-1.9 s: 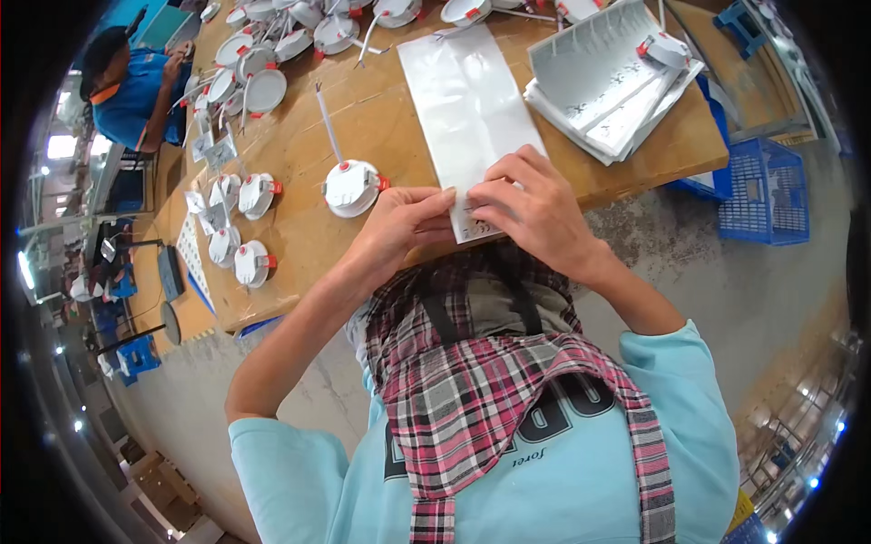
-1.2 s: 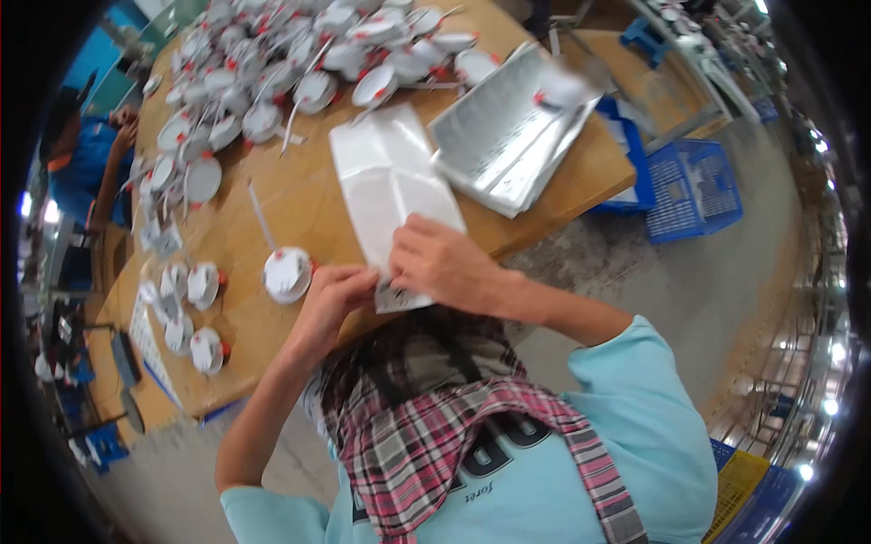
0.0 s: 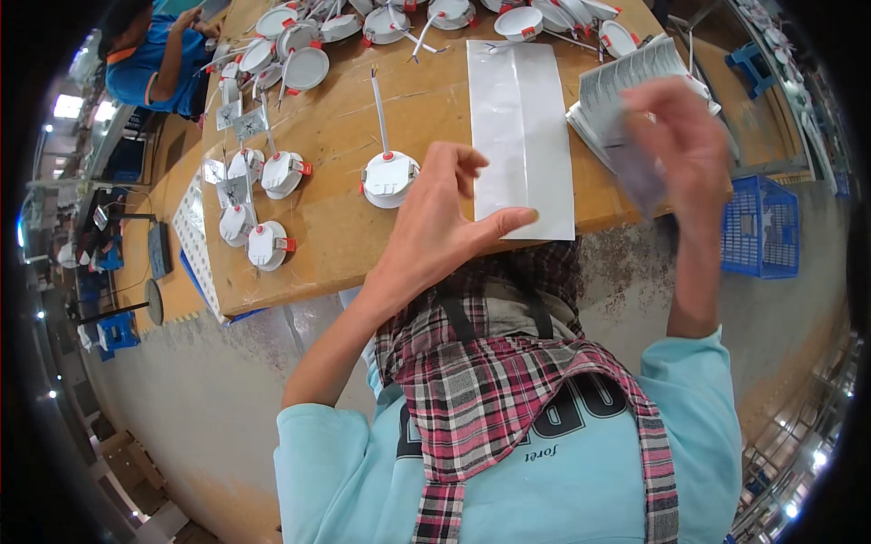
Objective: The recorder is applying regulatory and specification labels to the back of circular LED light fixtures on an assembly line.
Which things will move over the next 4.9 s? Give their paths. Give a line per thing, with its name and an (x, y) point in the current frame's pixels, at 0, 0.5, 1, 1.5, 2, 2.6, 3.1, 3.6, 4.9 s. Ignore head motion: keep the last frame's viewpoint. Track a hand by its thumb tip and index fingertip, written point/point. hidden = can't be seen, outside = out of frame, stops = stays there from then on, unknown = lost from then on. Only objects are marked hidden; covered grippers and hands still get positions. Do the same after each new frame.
silver printed label: (634, 166) (466, 151) (412, 132) (401, 108) (400, 108) (401, 108) (417, 85) (416, 91) (408, 111)
round white LED fixture with cable and red clips: (391, 180) (391, 180) (391, 180) (391, 180) (391, 180) (391, 180) (401, 157) (412, 163) (403, 169)
white backing sheet: (521, 139) (498, 125) stops
left hand: (519, 202)/(485, 172) (450, 162)/(451, 147) (390, 135)/(395, 132) (380, 110)/(387, 108) (379, 114)/(383, 111) (388, 107)/(400, 102) (418, 165)/(397, 132) (433, 175)/(409, 140) (423, 86)/(445, 78)
right hand: (634, 111)/(633, 109) (495, 153)/(504, 100) (446, 128)/(458, 132) (427, 101)/(438, 109) (426, 102)/(439, 111) (413, 87)/(424, 78) (423, 89)/(439, 91) (430, 81)/(447, 87) (422, 105)/(436, 92)

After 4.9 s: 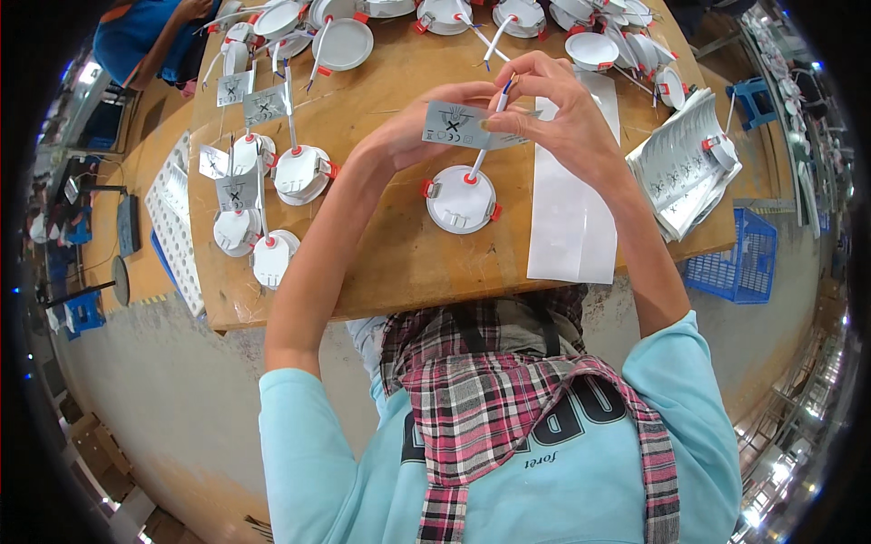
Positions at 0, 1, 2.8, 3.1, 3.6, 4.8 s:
silver printed label: (460, 125) (476, 106) (477, 102) (477, 103) (472, 109) (479, 115)
round white LED fixture with cable and red clips: (461, 199) (467, 187) (468, 185) (470, 184) (472, 188) (487, 189)
left hand: (480, 100)/(496, 92) (456, 97)/(467, 95) (456, 89)/(461, 101) (455, 94)/(454, 103) (443, 100)/(447, 110) (455, 99)/(453, 111)
right hand: (489, 128)/(501, 114) (503, 105)/(502, 104) (503, 94)/(499, 96) (502, 94)/(498, 95) (499, 96)/(491, 92) (500, 99)/(500, 99)

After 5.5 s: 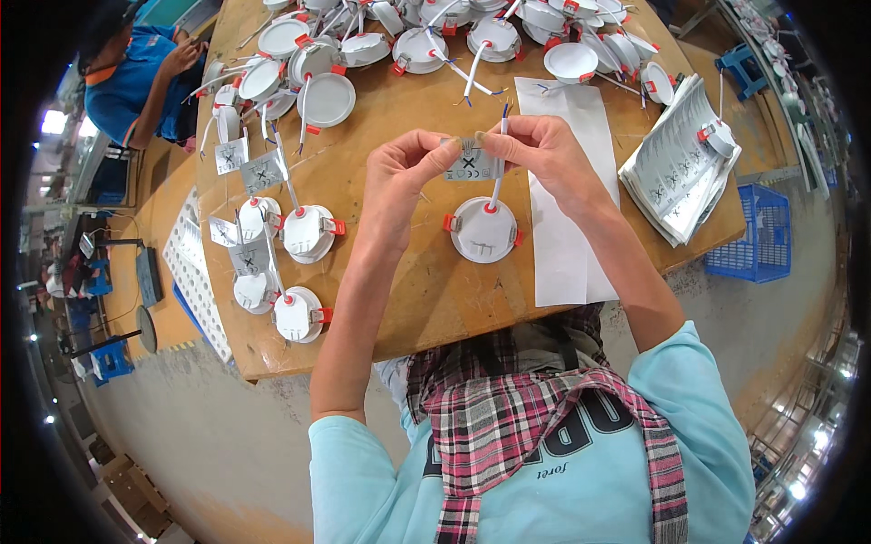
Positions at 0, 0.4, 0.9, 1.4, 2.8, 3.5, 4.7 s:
silver printed label: (471, 159) (481, 158) (480, 159) (488, 173) (531, 206) (532, 209) (522, 208)
round white LED fixture with cable and red clips: (483, 228) (495, 224) (494, 231) (491, 220) (463, 249) (466, 260) (457, 266)
left hand: (454, 145)/(452, 160) (435, 138)/(444, 151) (417, 139)/(431, 143) (498, 206)/(487, 176) (479, 220)/(465, 224) (480, 226)/(468, 234) (474, 227)/(464, 239)
right hand: (483, 138)/(479, 149) (488, 136)/(484, 152) (487, 141)/(483, 155) (497, 179)/(484, 165) (523, 197)/(516, 198) (525, 212)/(519, 214) (542, 207)/(525, 199)

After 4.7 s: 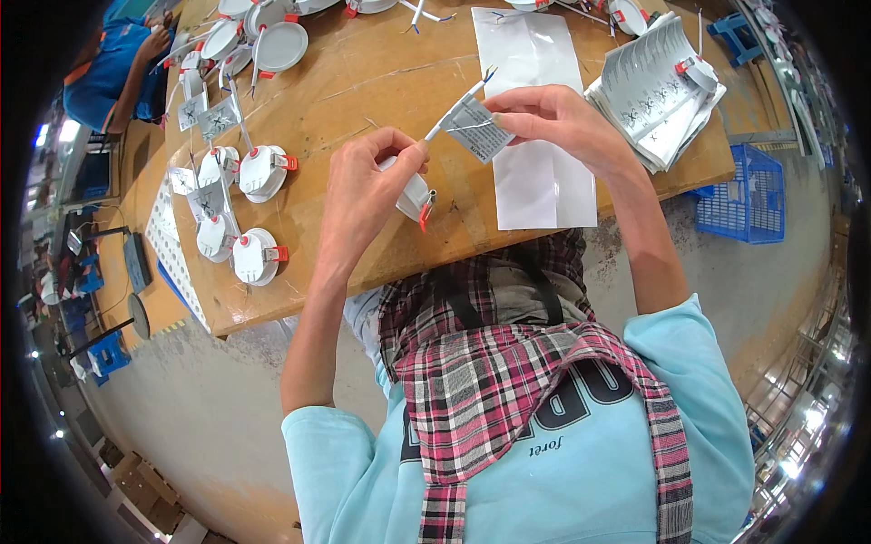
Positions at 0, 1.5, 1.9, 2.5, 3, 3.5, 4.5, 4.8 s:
silver printed label: (476, 128) (463, 110) (451, 117) (448, 122) (451, 126) (451, 131) (402, 128) (401, 90)
round white LED fixture with cable and red clips: (410, 192) (416, 194) (417, 203) (416, 207) (421, 209) (421, 216) (397, 171) (416, 168)
left hand: (424, 148)/(417, 164) (412, 146)/(416, 159) (422, 103)/(424, 107) (423, 105)/(423, 117) (424, 108)/(424, 120) (424, 111)/(426, 122) (386, 83)/(425, 73) (394, 97)/(409, 83)
right hand: (497, 123)/(481, 121) (469, 120)/(455, 120) (459, 111)/(449, 113) (455, 109)/(443, 115) (460, 117)/(447, 116) (454, 130)/(442, 130) (414, 81)/(413, 82) (412, 59)/(420, 59)

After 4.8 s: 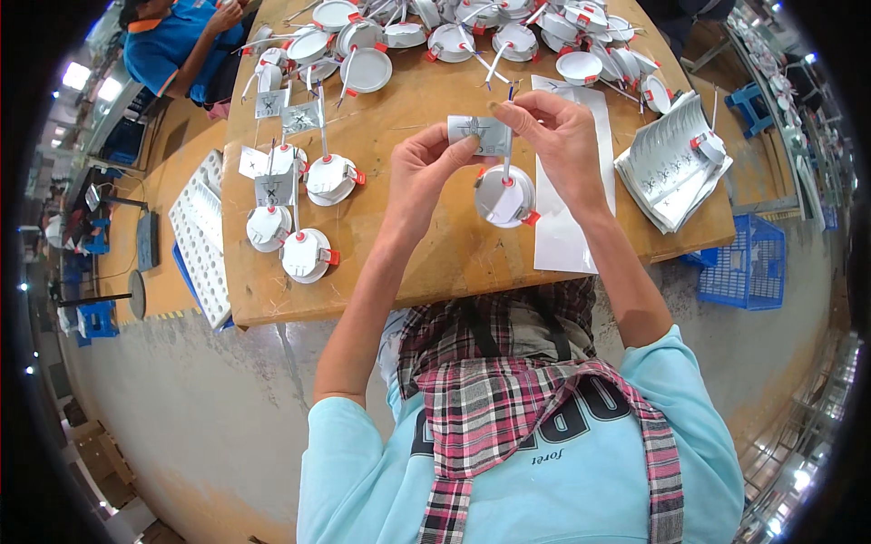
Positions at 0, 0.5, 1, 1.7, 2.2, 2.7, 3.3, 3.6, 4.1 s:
silver printed label: (479, 136) (480, 138) (477, 147) (474, 152) (457, 157) (370, 70) (342, 58) stops
round white LED fixture with cable and red clips: (505, 196) (481, 206) (473, 221) (471, 224) (459, 232) (386, 130) (336, 108) stops
white backing sheet: (561, 201) (561, 201) (561, 201) (561, 201) (561, 201) (561, 201) (560, 182) (440, 208) (163, 307)
left hand: (474, 140)/(484, 131) (466, 135)/(478, 134) (462, 128)/(469, 132) (481, 161)/(485, 155) (482, 173)/(477, 149) (423, 219)/(412, 188) (498, 253)/(494, 225) (490, 235)/(477, 201) (210, 310)/(202, 290)
right hand: (496, 113)/(497, 113) (499, 133)/(500, 138) (494, 141)/(497, 150) (497, 144)/(500, 154) (487, 152)/(492, 161) (415, 63)/(430, 63) (569, 213)/(585, 179) (493, 258)/(482, 229) (414, 262)/(383, 252)

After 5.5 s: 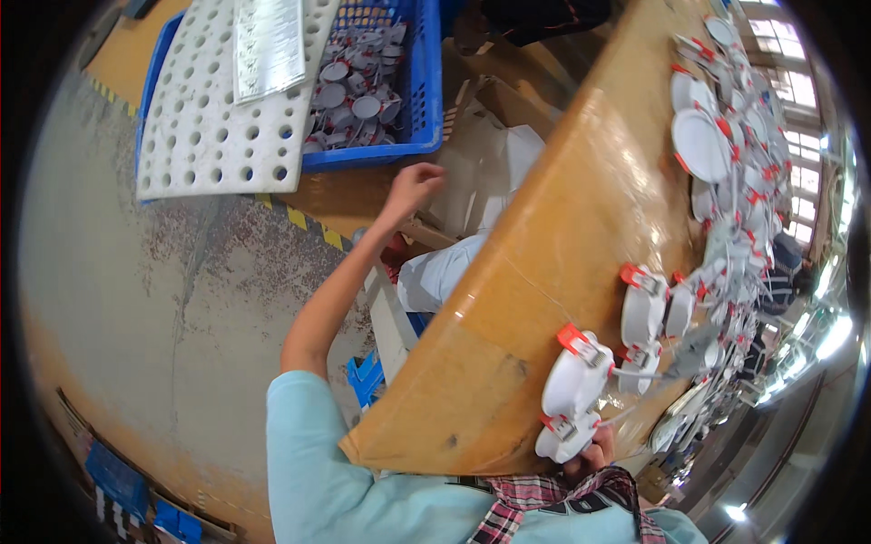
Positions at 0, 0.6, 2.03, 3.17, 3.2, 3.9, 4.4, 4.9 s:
sheet of silver labels: (677, 410) (677, 410) (695, 389) (614, 366) stops
left hand: (440, 180)/(441, 170) (214, 27)/outside (716, 329)/(724, 332) (570, 329)/(559, 317) (571, 330)/(560, 318) (573, 334)/(556, 328) (569, 333)/(561, 325) (572, 332)/(577, 321)
right hand: (562, 449)/(570, 445) (564, 396)/(570, 399) (693, 381)/(716, 382) (632, 381)/(632, 375) (631, 379)/(631, 376) (628, 379)/(643, 373) stops

